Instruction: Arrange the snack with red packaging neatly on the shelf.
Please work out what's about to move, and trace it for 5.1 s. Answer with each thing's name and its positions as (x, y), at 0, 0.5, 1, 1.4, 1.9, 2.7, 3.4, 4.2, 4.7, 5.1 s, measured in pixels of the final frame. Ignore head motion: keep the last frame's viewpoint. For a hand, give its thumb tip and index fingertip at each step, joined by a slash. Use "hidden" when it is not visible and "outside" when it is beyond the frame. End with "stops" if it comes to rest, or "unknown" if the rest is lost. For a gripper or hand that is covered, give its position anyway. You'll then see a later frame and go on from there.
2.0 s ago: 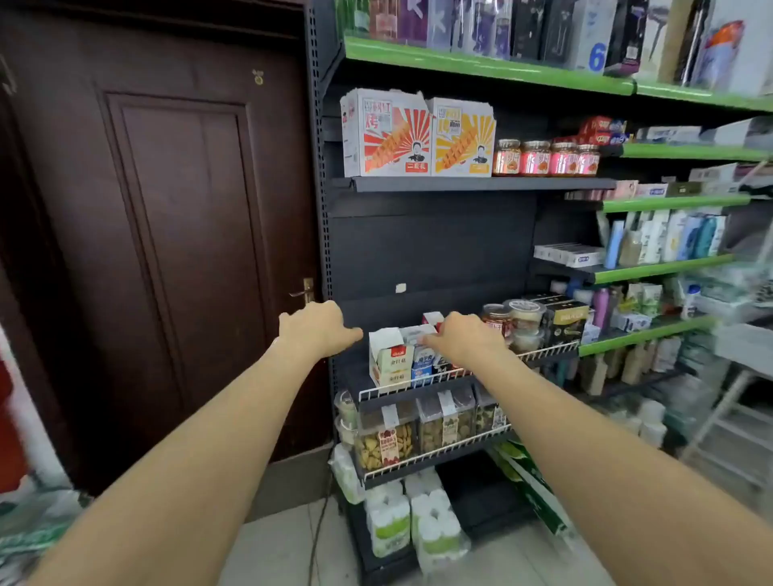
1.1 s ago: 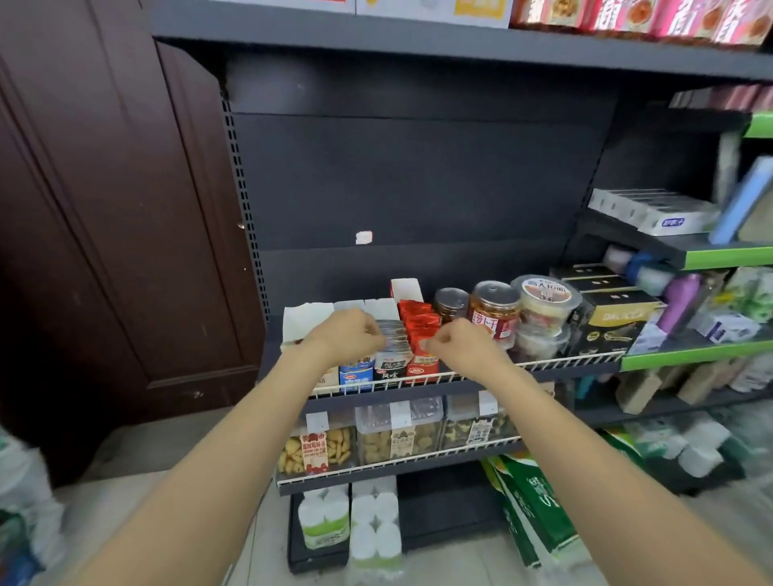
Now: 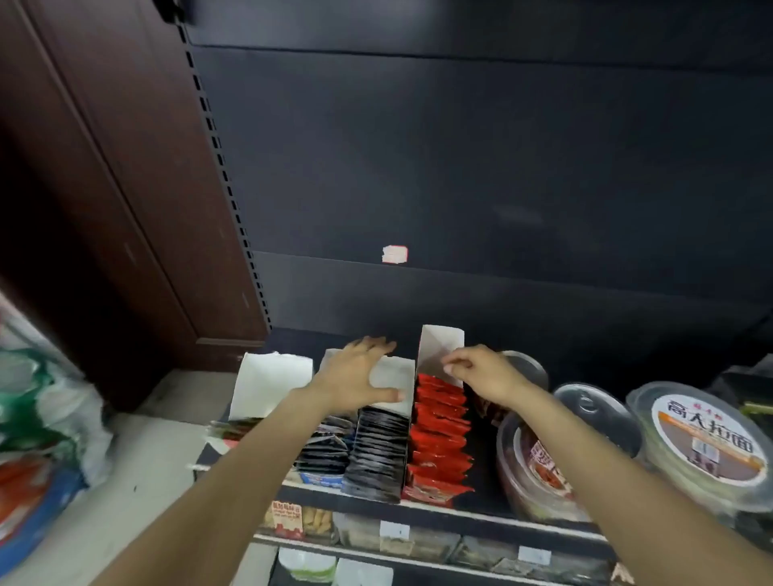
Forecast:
red snack packet: (440, 383) (440, 383) (442, 380) (464, 347) (469, 323) (481, 324) (498, 322) (483, 335) (456, 352) (453, 350)
left hand: (404, 391)/(394, 337) (407, 413)/(392, 350) (409, 408)/(394, 350) (406, 353)/(398, 335) (403, 326)/(400, 327) (405, 339)/(401, 283) (414, 350)/(406, 325) (433, 385)/(406, 348) stops
right hand: (444, 366)/(437, 363) (431, 382)/(423, 381) (432, 375)/(439, 377) (465, 315)/(469, 320) (499, 293)/(500, 295) (504, 326)/(508, 275) (512, 308)/(510, 278) (482, 309)/(482, 310) (456, 336)/(453, 334) (453, 326)/(450, 323)

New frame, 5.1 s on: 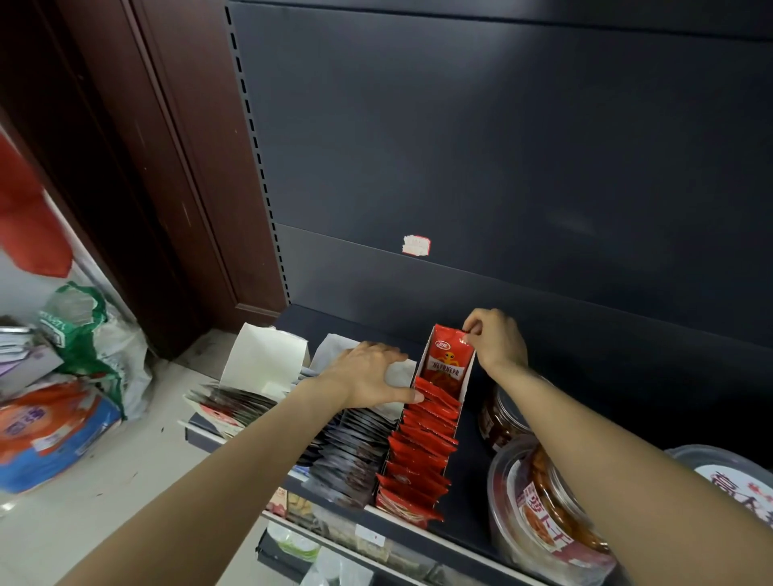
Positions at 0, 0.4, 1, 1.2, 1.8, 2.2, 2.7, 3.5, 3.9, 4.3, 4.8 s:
red snack packet: (447, 360) (444, 364) (458, 380) stops
red snack packet: hidden (436, 391) (437, 385) (447, 371) (471, 323) (461, 319) (461, 322) (485, 333) (461, 367) (445, 370) (443, 368)
left hand: (422, 393)/(406, 349) (420, 395)/(406, 350) (419, 394)/(405, 351) (425, 386)/(416, 342) (413, 312)/(406, 322) (402, 318)/(391, 306) (409, 333)/(392, 280) (416, 353)/(402, 334) (422, 392)/(398, 343) stops
right hand: (466, 334)/(464, 329) (452, 342)/(453, 331) (435, 370)/(431, 367) (459, 336)/(454, 335) (523, 300)/(519, 298) (517, 311)/(511, 304) (510, 327)/(520, 283) (517, 312)/(518, 310) (482, 334)/(481, 326) (453, 334)/(454, 330) (456, 336)/(463, 329)

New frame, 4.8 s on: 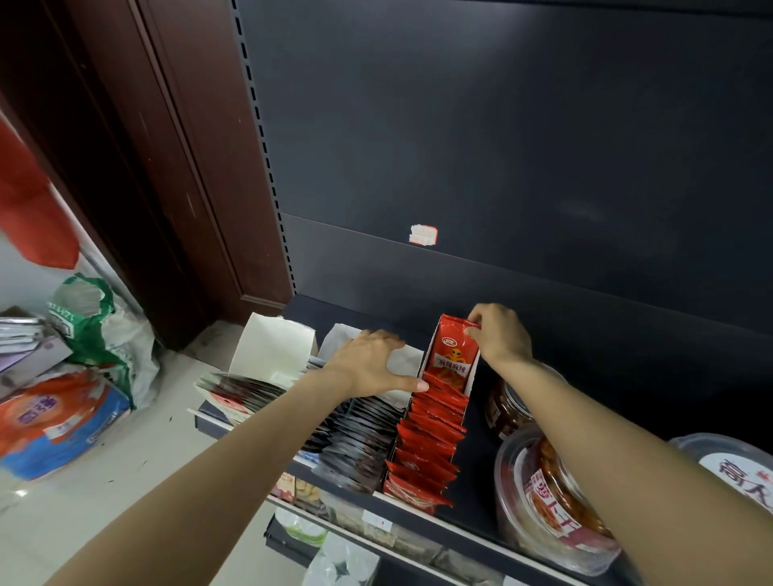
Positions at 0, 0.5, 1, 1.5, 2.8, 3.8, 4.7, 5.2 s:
red snack packet: (451, 356) (447, 339) (447, 339) (447, 339) (447, 339) (447, 339) (447, 339) hidden
red snack packet: (443, 389) (445, 382) (460, 362) (476, 317) (463, 298) (483, 356) (455, 361) (470, 379)
left hand: (426, 381)/(406, 336) (428, 386)/(405, 338) (431, 375)/(406, 336) (417, 323)/(415, 321) (402, 312)/(391, 257) (432, 373)/(412, 330) (429, 375)/(413, 337) (428, 381)/(411, 338)
right hand: (463, 326)/(470, 319) (431, 377)/(434, 366) (465, 324)/(463, 322) (517, 269)/(514, 268) (512, 306)/(517, 261) (488, 315)/(484, 312) (462, 335)/(461, 327) (436, 385)/(432, 368)

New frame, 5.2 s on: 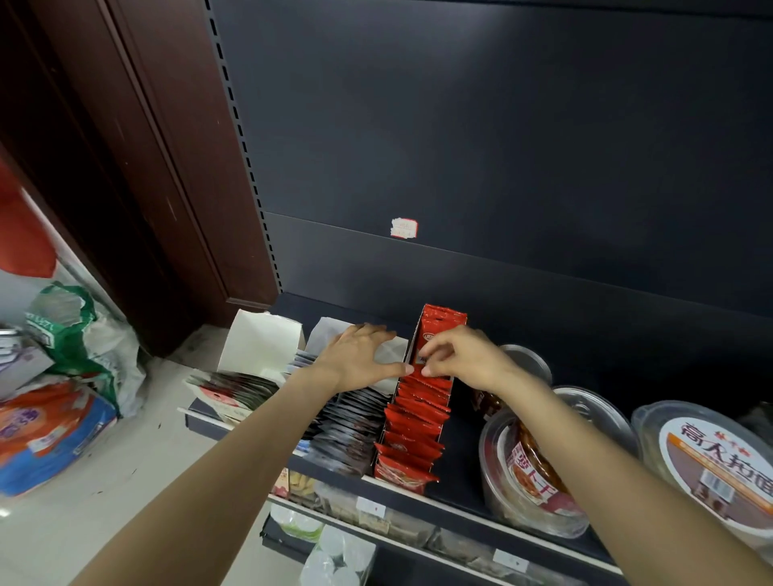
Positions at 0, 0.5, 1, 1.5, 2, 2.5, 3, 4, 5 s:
red snack packet: (430, 375) (441, 345) (461, 295) (446, 284) (441, 289) (442, 289) (457, 313) (439, 348) (392, 350)
left hand: (412, 366)/(396, 327) (417, 351)/(398, 323) (410, 303)/(409, 311) (390, 281)/(389, 283) (389, 302)/(382, 260) (387, 299)/(382, 280) (417, 334)/(399, 309) (419, 376)/(401, 327) (396, 364)/(387, 328)
right hand: (420, 370)/(416, 354) (453, 307)/(446, 305) (507, 261)/(502, 261) (500, 270)/(499, 274) (484, 298)/(491, 258) (492, 292)/(487, 266) (489, 291)/(492, 286) (457, 325)/(454, 318) (428, 360)/(427, 346)

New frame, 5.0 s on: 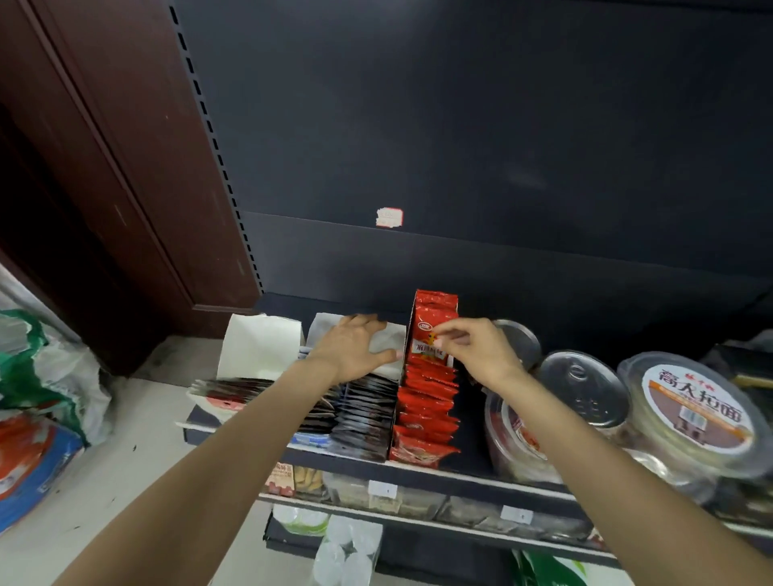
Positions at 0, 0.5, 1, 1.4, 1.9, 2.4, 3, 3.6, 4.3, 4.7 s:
red snack packet: (431, 364) (428, 360) (424, 325) (424, 314) (397, 314) (375, 313) (367, 318) (407, 316) (404, 330) (372, 339)
left hand: (401, 349)/(385, 316) (391, 367)/(388, 319) (389, 334)/(395, 314) (382, 309)/(382, 310) (358, 298)/(358, 302) (356, 314)/(357, 271) (359, 318)/(368, 293) (405, 342)/(398, 312) (411, 350)/(402, 320) (410, 348)/(403, 315)
right hand: (432, 342)/(428, 329) (434, 347)/(428, 348) (466, 294)/(456, 285) (495, 290)/(485, 284) (492, 292)/(473, 315) (460, 333)/(464, 291) (464, 318)/(465, 295) (475, 301)/(478, 296) (444, 318)/(441, 316) (436, 340)/(435, 330)

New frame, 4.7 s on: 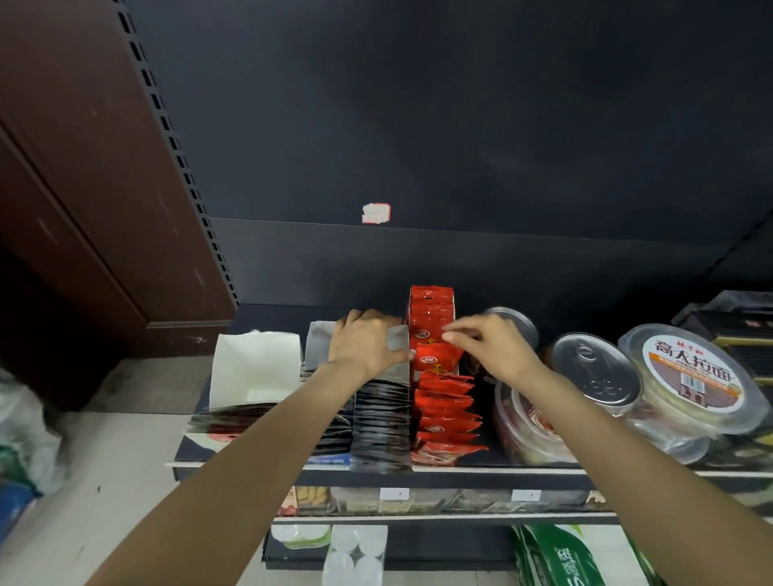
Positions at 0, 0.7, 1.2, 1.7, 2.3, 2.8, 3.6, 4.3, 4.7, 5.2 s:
red snack packet: (437, 358) (451, 317) (435, 295) (424, 296) (426, 303) (460, 309) (445, 337) (429, 346) stops
red snack packet: hidden hidden hidden hidden hidden hidden (445, 365) (445, 365) (439, 360) (459, 302)
left hand: (417, 349)/(402, 314) (403, 320)/(403, 306) (384, 309)/(388, 308) (369, 309)/(367, 264) (370, 318)/(371, 283) (400, 328)/(391, 304) (411, 359)/(398, 318) (410, 357)/(397, 312) (409, 357)/(395, 315) (406, 298)/(407, 316)
right hand: (444, 337)/(439, 327) (482, 285)/(477, 279) (495, 275)/(490, 256) (478, 301)/(481, 261) (500, 301)/(480, 274) (494, 278)/(495, 274) (452, 317)/(443, 306) (441, 338)/(436, 322) (449, 337)/(443, 333) (503, 260)/(497, 257)

